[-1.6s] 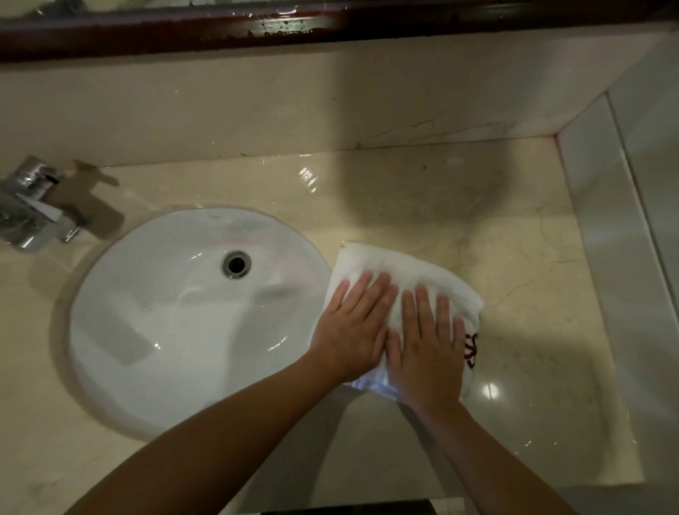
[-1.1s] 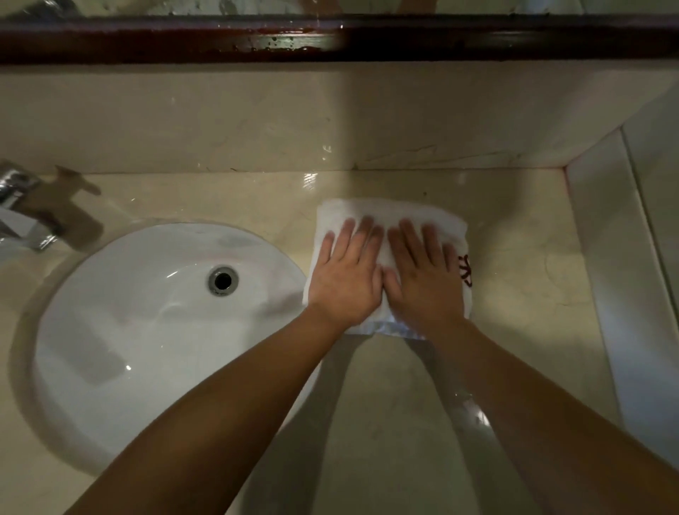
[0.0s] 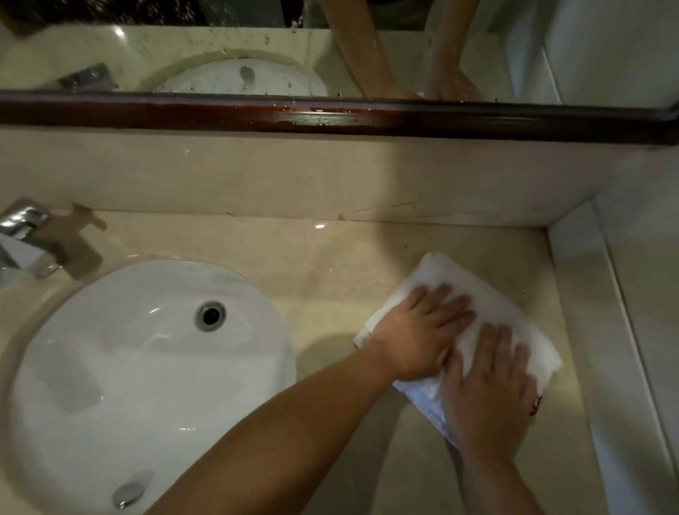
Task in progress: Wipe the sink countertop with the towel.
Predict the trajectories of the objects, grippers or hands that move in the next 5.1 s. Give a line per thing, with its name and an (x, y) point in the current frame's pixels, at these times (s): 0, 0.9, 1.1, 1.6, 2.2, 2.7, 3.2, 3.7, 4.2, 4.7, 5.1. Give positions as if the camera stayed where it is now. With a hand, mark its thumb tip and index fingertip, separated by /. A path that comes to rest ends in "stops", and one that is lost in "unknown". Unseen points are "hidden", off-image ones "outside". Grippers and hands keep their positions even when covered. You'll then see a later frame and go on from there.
white towel with red logo: (467, 342) (418, 275) (360, 270) (319, 286) (328, 274) (240, 256) (232, 256) (200, 248) (131, 248) (151, 256) (120, 276)
left hand: (447, 351)/(457, 320) (403, 272)/(404, 249) (343, 273)/(345, 248) (306, 295)/(301, 272) (316, 275)/(320, 247) (220, 258)/(224, 235) (221, 266)/(226, 239) (179, 254)/(188, 234) (110, 256)/(114, 236) (132, 295)/(132, 259) (76, 250)/(109, 238)
right hand: (461, 353)/(488, 335) (410, 269)/(432, 246) (350, 267)/(367, 235) (311, 292)/(317, 259) (321, 277)/(342, 255) (228, 260)/(248, 233) (230, 271)/(250, 246) (189, 256)/(212, 232) (118, 260)/(136, 230) (184, 274)/(173, 265) (141, 257)/(145, 243)

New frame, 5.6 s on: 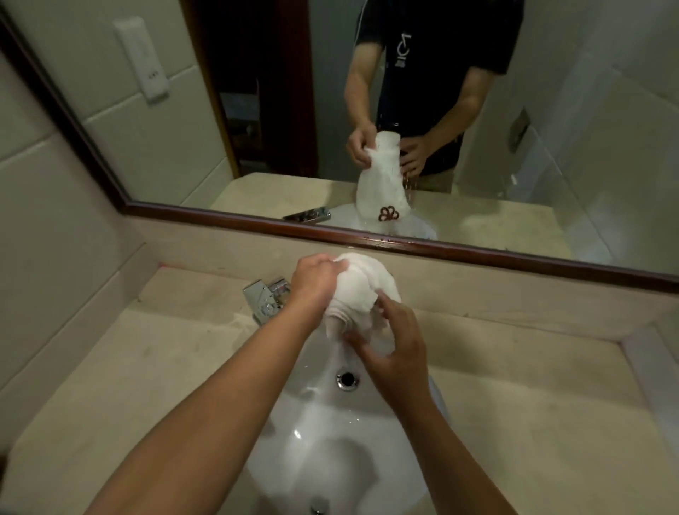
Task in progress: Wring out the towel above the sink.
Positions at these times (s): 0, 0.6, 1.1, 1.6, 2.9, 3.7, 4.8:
white towel with red logo: (359, 292) (359, 382) (312, 293) (241, 270) (219, 299) (248, 233) (238, 247)
left hand: (347, 265)/(345, 269) (333, 277)/(346, 285) (271, 136)/(346, 158) (285, 108)/(285, 78) outside/(257, 33) outside (179, 161)/(263, 107)
right hand: (350, 329)/(372, 291) (375, 292)/(357, 286) (317, 103)/(292, 107) outside (335, 236)/(301, 274) (248, 290)/(309, 266) (210, 106)/(257, 74)

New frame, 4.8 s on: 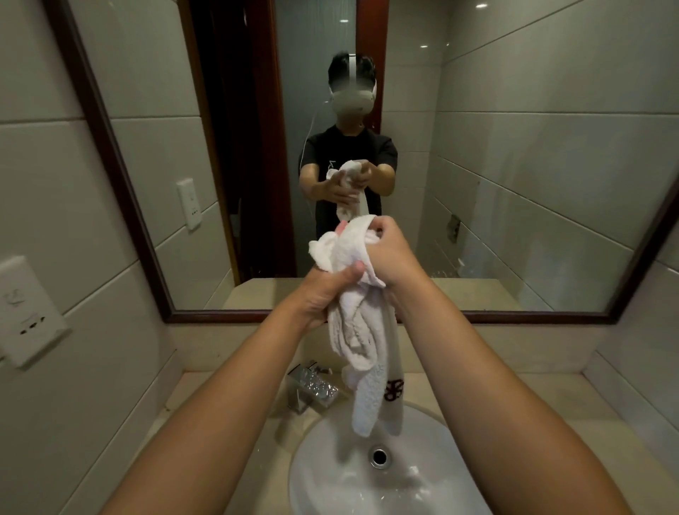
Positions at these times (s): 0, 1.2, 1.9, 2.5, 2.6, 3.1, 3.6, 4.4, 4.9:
white towel with red logo: (361, 313) (384, 272) (359, 308) (370, 317) (374, 313) (368, 303) (374, 324) (396, 354) (376, 365)
left hand: (373, 266)/(360, 237) (387, 230)/(383, 206) (376, 285)/(363, 268) (381, 277)/(366, 248) (376, 274)/(366, 240) (368, 279)/(359, 267) (365, 295)/(355, 296) unknown
right hand: (341, 239)/(358, 222) (405, 349)/(378, 366) (391, 239)/(371, 247) (424, 274)/(398, 288) (413, 317)/(369, 351) (394, 305)/(370, 301) (395, 328)/(377, 318) (393, 348)/(409, 343) (365, 365)/(380, 359)

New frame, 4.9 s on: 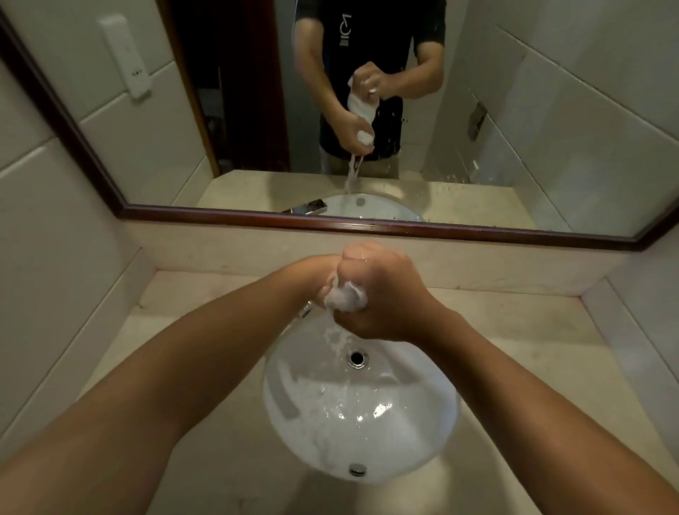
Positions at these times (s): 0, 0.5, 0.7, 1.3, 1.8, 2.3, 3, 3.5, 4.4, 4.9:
white towel with red logo: (346, 296) (355, 298) (359, 292) (373, 313) (379, 317) (377, 321) (367, 302) (352, 322) (382, 333) (393, 330)
right hand: (333, 295)/(353, 289) (335, 319)/(339, 266) (370, 306)/(391, 259) (394, 322)/(356, 320) (399, 307)/(369, 302) (402, 309)/(373, 303) (362, 296)/(383, 296) (347, 330)/(361, 327) (400, 320)/(391, 333) (419, 316)/(429, 326)

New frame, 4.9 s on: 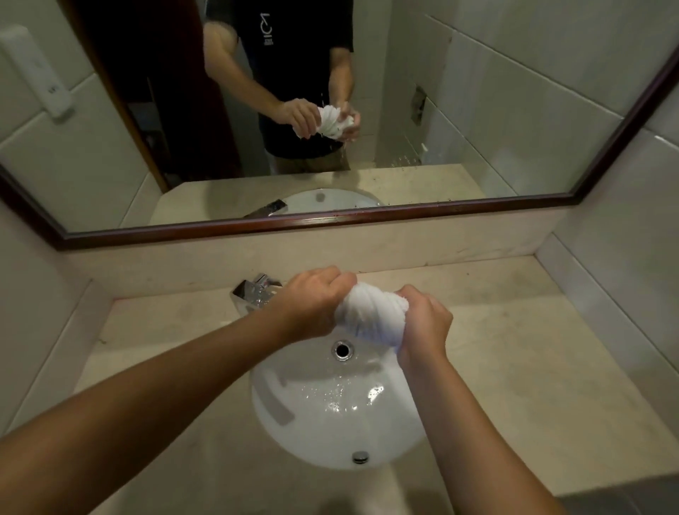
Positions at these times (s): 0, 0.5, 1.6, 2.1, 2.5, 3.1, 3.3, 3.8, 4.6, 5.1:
white towel with red logo: (371, 313) (355, 295) (343, 320) (364, 275) (362, 304) (365, 316) (361, 307) (350, 280) (346, 295) (365, 297)
left hand: (332, 309)/(346, 285) (349, 330)/(339, 304) (338, 367)/(378, 345) (327, 282)/(321, 248) (324, 279)/(344, 267) (328, 309)/(369, 271) (332, 314)/(346, 254) (340, 316)/(337, 292) (346, 344)/(366, 300) (321, 304)/(329, 272)
right hand: (394, 296)/(405, 303) (365, 253)/(369, 261) (338, 274)/(335, 266) (427, 264)/(410, 275) (395, 271)/(348, 296) (373, 282)/(351, 297) (379, 286)/(388, 289) (371, 242)/(393, 252) (343, 252)/(354, 258) (400, 266)/(371, 291)

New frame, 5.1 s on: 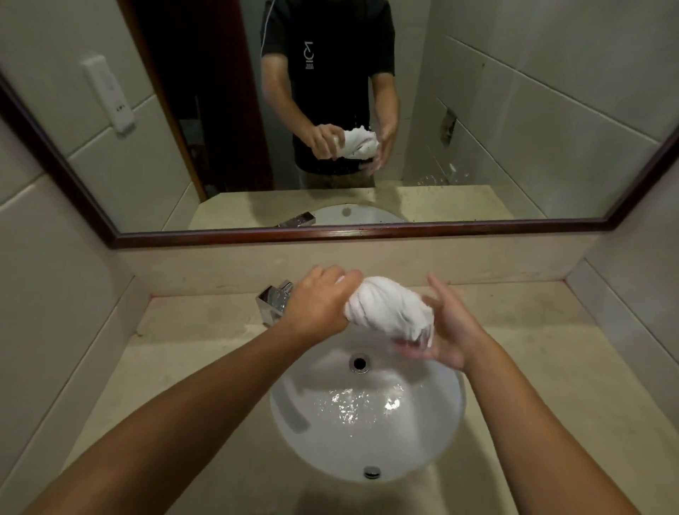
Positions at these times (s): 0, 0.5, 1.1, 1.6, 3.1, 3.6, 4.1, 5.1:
white towel with red logo: (386, 308) (384, 326) (379, 325) (379, 318) (365, 295) (387, 299) (369, 300) (368, 239)
left hand: (342, 312)/(352, 282) (345, 315)/(386, 284) (339, 318)/(365, 289) (347, 319)/(360, 270) (375, 341)/(381, 322) (400, 328)/(384, 304) (352, 279)/(347, 288) (325, 130)/(331, 160)
right hand: (421, 279)/(392, 302) (397, 300)/(389, 318) (388, 304)/(369, 316) (394, 291)/(388, 302) (363, 250)/(366, 260) (401, 260)/(399, 279) (362, 293)/(367, 285) (416, 176)/(396, 186)

